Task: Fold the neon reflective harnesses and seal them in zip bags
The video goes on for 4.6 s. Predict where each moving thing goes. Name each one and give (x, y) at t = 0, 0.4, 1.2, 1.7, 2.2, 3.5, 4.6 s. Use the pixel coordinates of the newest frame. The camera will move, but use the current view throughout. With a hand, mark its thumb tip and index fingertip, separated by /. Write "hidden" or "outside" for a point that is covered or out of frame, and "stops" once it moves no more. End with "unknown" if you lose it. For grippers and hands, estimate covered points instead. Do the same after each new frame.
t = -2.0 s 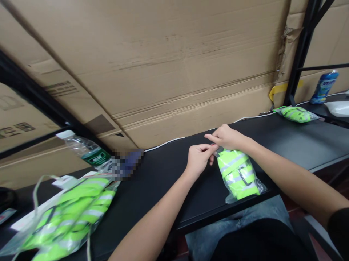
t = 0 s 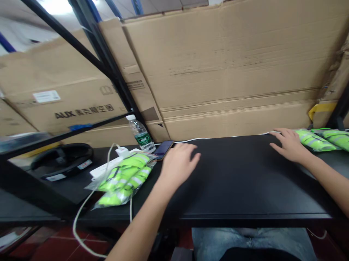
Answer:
neon reflective harness with black buckle: (127, 173) (137, 164) (224, 152) (224, 148) (232, 149) (234, 157) (231, 159)
clear zip bag with red seal: (127, 173) (137, 164) (224, 154) (224, 149) (232, 149) (236, 156) (232, 159)
left hand: (197, 152)/(196, 148) (135, 167)/(131, 169) (211, 141)/(213, 141) (229, 165)/(222, 164) (231, 158)/(225, 163) (230, 167)/(236, 148) (229, 172)/(230, 157)
right hand: (271, 142)/(270, 133) (251, 157)/(247, 152) (237, 162)/(233, 161) (231, 157)/(236, 161) (239, 150)/(245, 156) (244, 158)/(246, 157) (240, 164)/(235, 153)

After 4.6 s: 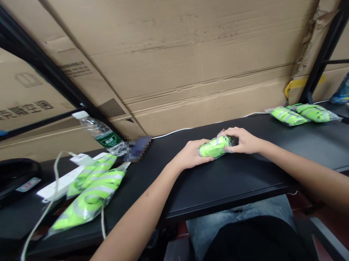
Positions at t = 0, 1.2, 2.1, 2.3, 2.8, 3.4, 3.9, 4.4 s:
neon reflective harness with black buckle: (215, 147) (218, 145) (218, 143) (219, 142) (222, 140) (217, 143) (224, 142) (221, 141)
clear zip bag with red seal: (215, 146) (218, 145) (214, 142) (211, 141) (174, 124) (179, 116) (265, 77) (295, 105)
left hand: (214, 160)/(214, 145) (216, 154)/(215, 144) (205, 148)/(208, 140) (199, 145)/(201, 141) (179, 131)/(179, 135) (187, 129)/(192, 129) (225, 151)/(224, 136) (202, 138)/(207, 134)
right hand: (224, 151)/(219, 140) (222, 154)/(221, 141) (232, 142)/(232, 146) (233, 142)/(228, 143) (234, 142)/(229, 143) (230, 140)/(222, 127) (268, 99)/(272, 95) (300, 94)/(301, 94)

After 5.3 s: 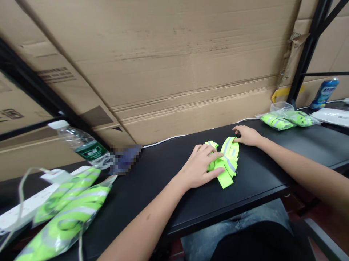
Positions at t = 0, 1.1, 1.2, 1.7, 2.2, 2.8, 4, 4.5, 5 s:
neon reflective harness with black buckle: (225, 159) (214, 151) (213, 154) (220, 165) (212, 151) (213, 151) (215, 156) (215, 154) (224, 160)
left hand: (223, 168)/(225, 156) (213, 171)/(215, 158) (210, 171)/(214, 163) (220, 177)/(209, 173) (214, 172)/(216, 159) (219, 167)/(215, 154) (216, 169)/(217, 146) (207, 157)/(203, 144) (221, 183)/(223, 173)
right hand: (233, 140)/(232, 131) (228, 175)/(217, 161) (234, 172)/(221, 163) (232, 171)/(229, 163) (231, 173)/(223, 153) (227, 157)/(222, 153) (236, 174)/(233, 166) (236, 167)/(225, 167) (252, 174)/(246, 167)

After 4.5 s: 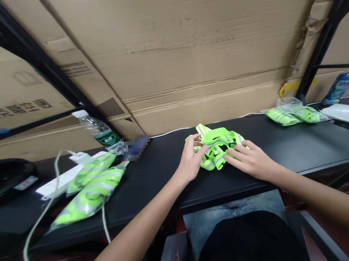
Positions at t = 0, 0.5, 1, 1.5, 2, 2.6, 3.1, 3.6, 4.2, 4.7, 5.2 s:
neon reflective harness with black buckle: (215, 146) (223, 152) (228, 150) (226, 153) (225, 154) (226, 151) (220, 147) (215, 162) (225, 148) (220, 170) (220, 156)
left hand: (208, 149)/(204, 136) (219, 172)/(222, 163) (209, 168)/(212, 146) (203, 144)/(207, 140) (221, 165)/(222, 153) (203, 145)/(207, 146) (178, 153)/(189, 149) (197, 194)/(201, 181) (220, 157)/(217, 163) unknown
right hand: (234, 159)/(224, 159) (248, 166)/(243, 159) (234, 133)/(234, 130) (248, 144)/(241, 147) (232, 156)/(228, 140) (239, 142)/(237, 132) (242, 147)/(252, 141) (255, 165)/(258, 165) (217, 128)/(224, 128) (224, 116)/(224, 115) (215, 120)/(210, 118)

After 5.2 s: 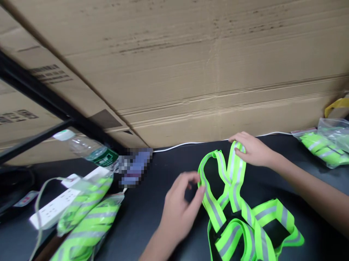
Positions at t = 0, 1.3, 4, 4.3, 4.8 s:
neon reflective harness with black buckle: (240, 210) (235, 209) (242, 188) (245, 191) (246, 191)
left hand: (201, 185)/(202, 180) (200, 138)/(194, 135) (206, 138)/(203, 139) (239, 213)/(237, 196) (234, 221)/(230, 233)
right hand: (235, 149)/(229, 144) outside outside/(242, 240) (281, 232)/(254, 210) (276, 217)/(280, 226)

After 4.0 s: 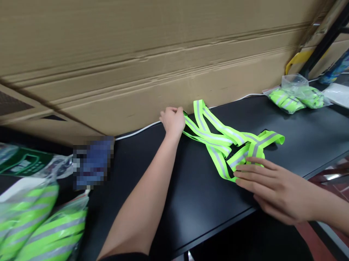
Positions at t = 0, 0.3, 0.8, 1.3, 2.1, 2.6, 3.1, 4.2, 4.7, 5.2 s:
neon reflective harness with black buckle: (229, 145) (232, 145) (233, 146) (241, 148) (236, 146) (230, 143) (229, 149) (227, 144) (227, 150) (225, 147)
left hand: (182, 110)/(178, 110) (231, 163)/(226, 151) (226, 172)/(225, 183) (217, 168)/(221, 181) (248, 188)/(241, 183) (232, 164)/(240, 158) unknown
right hand: (257, 193)/(237, 182) (264, 166)/(243, 158) (259, 157)/(262, 163) (270, 156)/(274, 164) (263, 161)/(255, 163) (251, 166)/(245, 158) (253, 149)/(245, 141) (262, 156)/(256, 145) (275, 151)/(269, 148) unknown

